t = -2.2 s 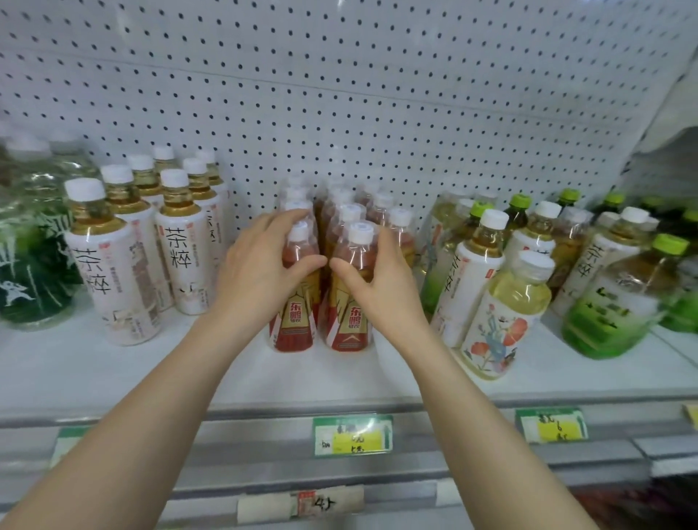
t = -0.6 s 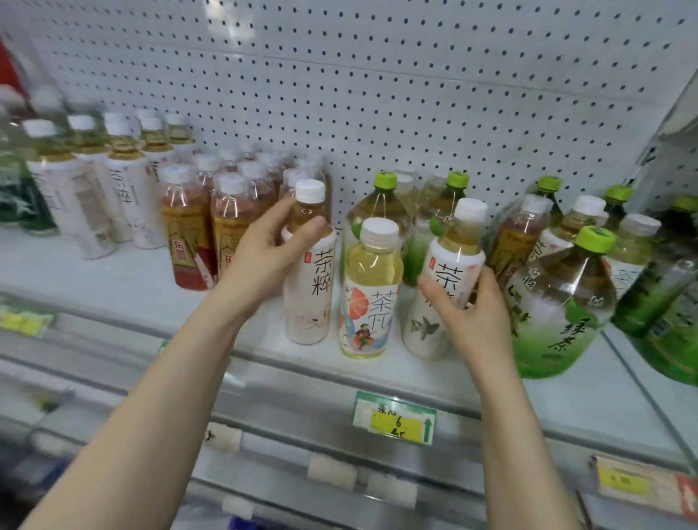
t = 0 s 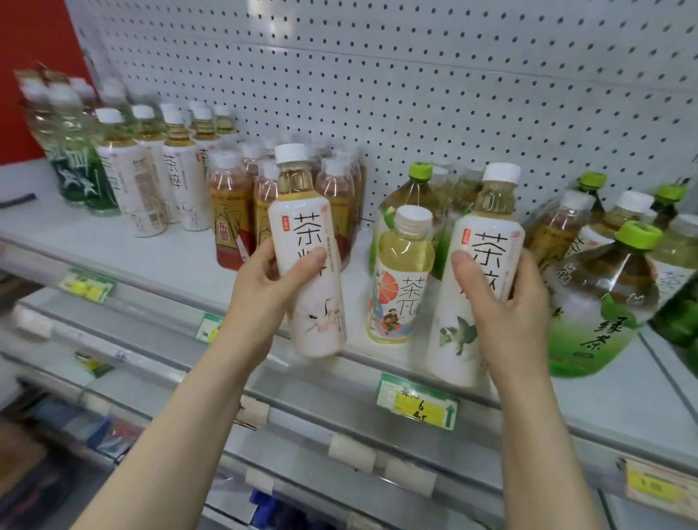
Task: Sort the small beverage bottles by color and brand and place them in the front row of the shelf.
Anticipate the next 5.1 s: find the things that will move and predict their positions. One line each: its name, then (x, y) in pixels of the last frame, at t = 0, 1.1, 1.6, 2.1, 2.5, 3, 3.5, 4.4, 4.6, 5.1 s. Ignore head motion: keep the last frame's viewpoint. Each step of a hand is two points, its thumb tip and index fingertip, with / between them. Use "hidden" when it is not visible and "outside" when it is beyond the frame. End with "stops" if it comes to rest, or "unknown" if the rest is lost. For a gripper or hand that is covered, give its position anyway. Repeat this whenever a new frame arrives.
white-label tea bottle with pink flower: (308, 257) (37, 229) (59, 192) (79, 192) (94, 190) (107, 190) stops
white-label tea bottle with green leaf: (476, 279) (109, 201) (154, 182) (156, 192) stops
yellow grapefruit tea bottle: (399, 276) (399, 276) (399, 276) (399, 276) (399, 276) (399, 276) (399, 276) (402, 280) (409, 280) (488, 287)
large green tea bottle: (598, 303) (598, 303) (598, 303) (598, 303) (598, 303) (598, 303) (598, 303) (598, 303) (582, 307) (646, 335)
left hand: (320, 257)/(312, 239) (4, 226)/(33, 211) (34, 190)/(47, 175) (35, 191)/(60, 166) (64, 206)/(84, 177) (89, 225)/(77, 182) (88, 239)/(79, 207) (405, 307)/(398, 237) (412, 305)/(406, 243) (499, 315)/(487, 257)
right hand: (462, 257)/(478, 247) (69, 188)/(120, 173) (128, 177)/(156, 163) (68, 119)/(114, 108) (28, 117)/(51, 118) (45, 127)/(68, 119) (127, 216)/(149, 206) (555, 278)/(671, 261) (534, 281)/(667, 269) (612, 311)/outside

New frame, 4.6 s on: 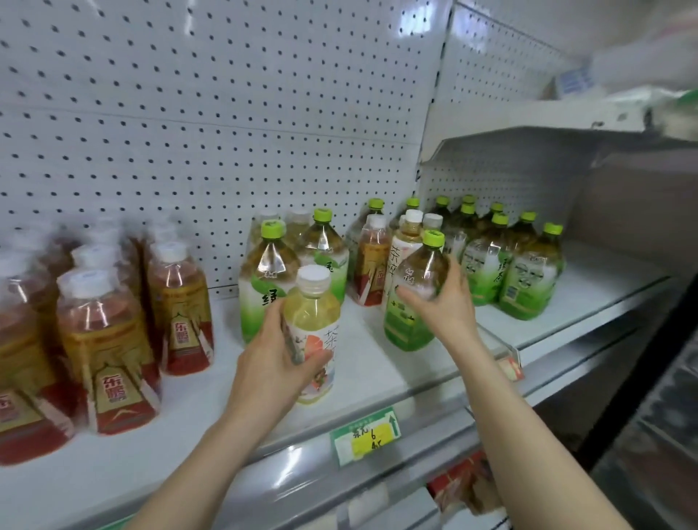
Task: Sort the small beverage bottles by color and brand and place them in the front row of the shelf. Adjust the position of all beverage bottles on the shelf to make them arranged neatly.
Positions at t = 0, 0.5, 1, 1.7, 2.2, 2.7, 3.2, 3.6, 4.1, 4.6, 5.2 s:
yellow grapefruit tea bottle: (311, 333) (363, 307) (389, 297) (382, 293) (341, 317) (235, 335) (239, 336) (235, 344) stops
large green tea bottle: (418, 292) (456, 293) (509, 280) (515, 279) stops
yellow grapefruit tea bottle: hidden (433, 247) (433, 247) (434, 263) (415, 298) (351, 291) (358, 269) (358, 269) (334, 297) (322, 309) (327, 297)
large green tea bottle: (267, 279) (267, 279) (267, 279) (267, 279) (267, 279) (267, 279) (291, 304) (398, 310) (431, 289) (455, 269) (455, 269)
large green tea bottle: (322, 254) (322, 254) (322, 254) (322, 254) (322, 254) (322, 254) (322, 254) (322, 254) (322, 254) (327, 266) (403, 314)
left hand: (332, 355)/(299, 301) (382, 324)/(357, 285) (414, 308)/(385, 273) (404, 306)/(379, 264) (370, 325)/(334, 290) (274, 340)/(209, 313) (265, 339)/(206, 308) (351, 274)/(324, 250) (343, 272)/(311, 259) (334, 283)/(296, 268) (338, 272)/(299, 261)
right hand: (393, 289)/(449, 252) (440, 289)/(479, 252) (492, 282)/(526, 246) (439, 232)/(442, 215) (410, 265)/(405, 245) (339, 249)/(336, 228) (277, 253)/(282, 249) (388, 259)/(392, 263) (425, 245)/(427, 245) (311, 223)/(328, 216) (391, 269)/(402, 266)

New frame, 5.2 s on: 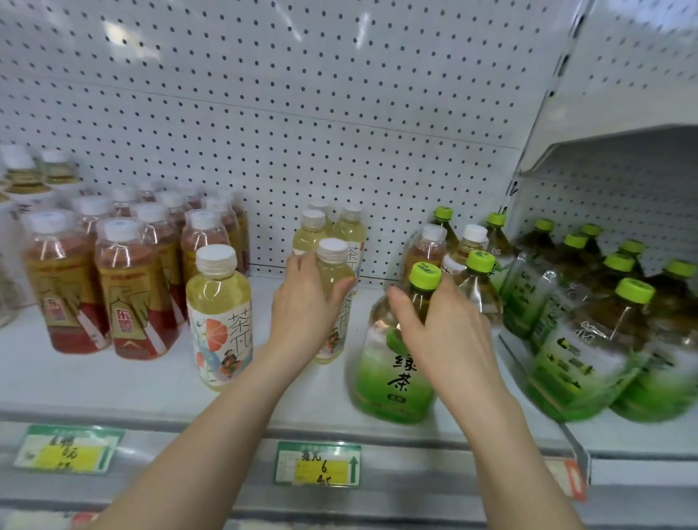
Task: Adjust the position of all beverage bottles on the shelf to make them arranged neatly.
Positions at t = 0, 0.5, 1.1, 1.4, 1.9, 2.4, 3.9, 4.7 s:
yellow grapefruit tea bottle: (219, 317) (224, 322) (297, 283) (294, 281) (303, 282) stops
yellow grapefruit tea bottle: (333, 299) (342, 295) (343, 259) (350, 252) stops
white-label tea bottle: (462, 251) (462, 251) (462, 251) (462, 251) (463, 252) (455, 239) (255, 218) (274, 253)
yellow grapefruit tea bottle: hidden hidden hidden hidden hidden hidden (378, 238) (340, 283)
left hand: (350, 276)/(316, 255) (249, 273)/(224, 231) (309, 243)/(313, 215) (302, 243)/(312, 215) (355, 249)/(360, 222) (392, 259)/(395, 240) (284, 239)/(264, 215) (296, 276)/(280, 245)
right hand: (391, 286)/(422, 288) (369, 256)/(336, 219) (341, 239)/(340, 219) (375, 204)/(369, 182) (457, 244)/(460, 235) (449, 215)/(450, 204) (366, 219)/(387, 171) (379, 220)/(385, 191)

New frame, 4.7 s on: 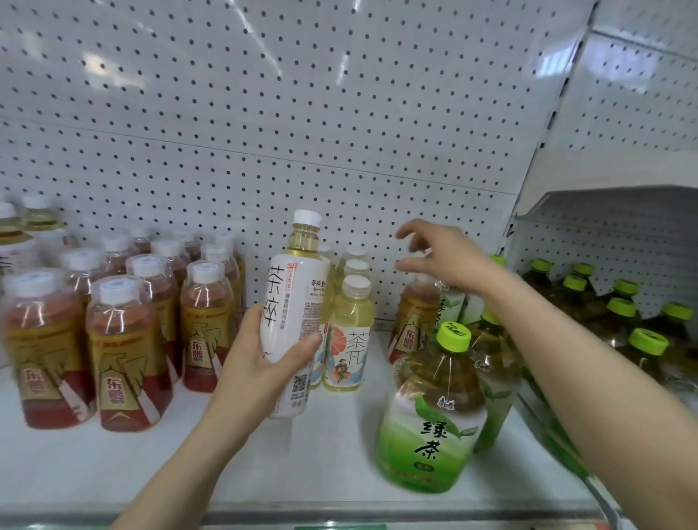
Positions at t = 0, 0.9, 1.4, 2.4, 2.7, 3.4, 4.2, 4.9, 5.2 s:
large green tea bottle: (493, 377) (493, 377) (493, 377) (493, 377) (493, 377) (493, 377) (493, 377) (493, 377) (470, 372)
large green tea bottle: (433, 410) (433, 410) (433, 410) (433, 410) (433, 410) (433, 410) (433, 410) (430, 405) (384, 388)
white-label tea bottle: (292, 317) (314, 309) outside outside outside outside outside hidden hidden
red and gold energy drink bottle: (414, 319) (441, 233) (245, 330) (189, 359) stops
left hand: (317, 342)/(294, 304) (317, 315)/(309, 298) outside outside outside outside outside (449, 439)/(413, 345) (395, 409)/(369, 332)
right hand: (389, 269)/(392, 239) (444, 188)/(461, 152) (223, 279)/(259, 218) outside outside outside (119, 528)/(144, 482) (507, 395)/(537, 353) (444, 368)/(510, 331)

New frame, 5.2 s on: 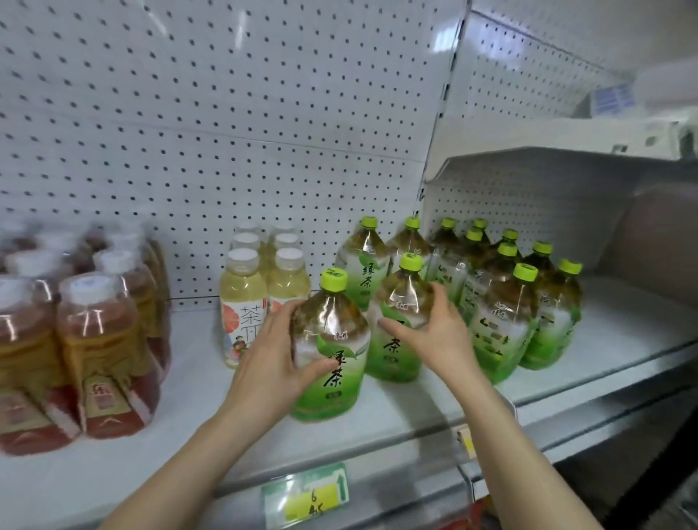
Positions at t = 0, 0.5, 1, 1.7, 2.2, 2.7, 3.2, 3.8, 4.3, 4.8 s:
large green tea bottle: (505, 325) (505, 325) (505, 325) (449, 295) (448, 279) (549, 281) stops
large green tea bottle: (399, 319) (377, 282) (435, 278) stops
large green tea bottle: (327, 348) (328, 341) (373, 339) (418, 335) (413, 329) (425, 306) (430, 306) (436, 305) (445, 305) (449, 308)
large green tea bottle: (553, 315) (553, 315) (553, 315) (553, 315) (553, 315) (549, 313) (478, 328) (445, 303) stops
left hand: (339, 361)/(308, 298) (338, 357)/(307, 293) (364, 358)/(347, 298) (405, 348)/(373, 295) (396, 358)/(359, 295) (407, 327)/(376, 275) (405, 329)/(373, 276) (404, 326)/(371, 274) (410, 321)/(371, 274) (403, 347)/(380, 290)
right hand: (378, 320)/(428, 280) (366, 287)/(394, 248) (478, 293)/(483, 267) (419, 295)/(462, 258) (410, 291)/(447, 246) (544, 290)/(581, 265) (480, 332)/(503, 282) (445, 306)/(475, 268) (485, 299)/(520, 264) (462, 300)/(476, 268)

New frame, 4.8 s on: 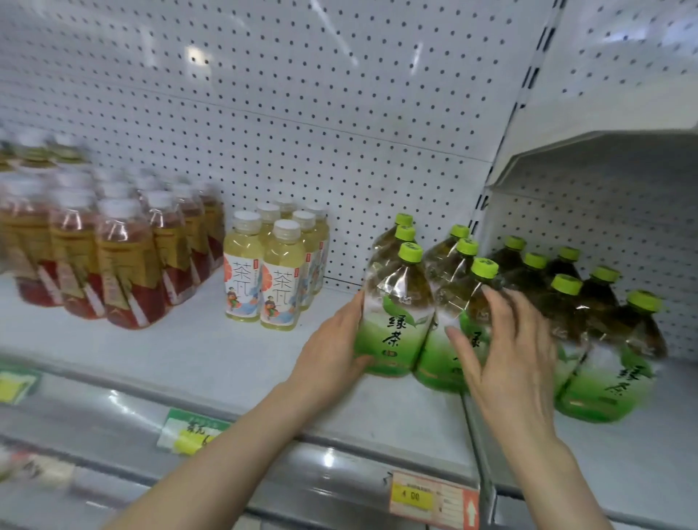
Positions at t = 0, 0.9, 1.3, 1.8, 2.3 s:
large green tea bottle: (395, 313) (74, 253) stops
red and gold energy drink bottle: (129, 266) (129, 266) (116, 264) (104, 262) (91, 260)
left hand: (376, 356)/(367, 285) (84, 248)/(56, 197) (54, 256)/(3, 198) (35, 243)/(21, 208) (15, 249)/(13, 214)
right hand: (456, 324)/(495, 292) (224, 275)/(255, 231) (95, 240)/(145, 206) (98, 245)/(143, 205) (99, 233)/(142, 196)

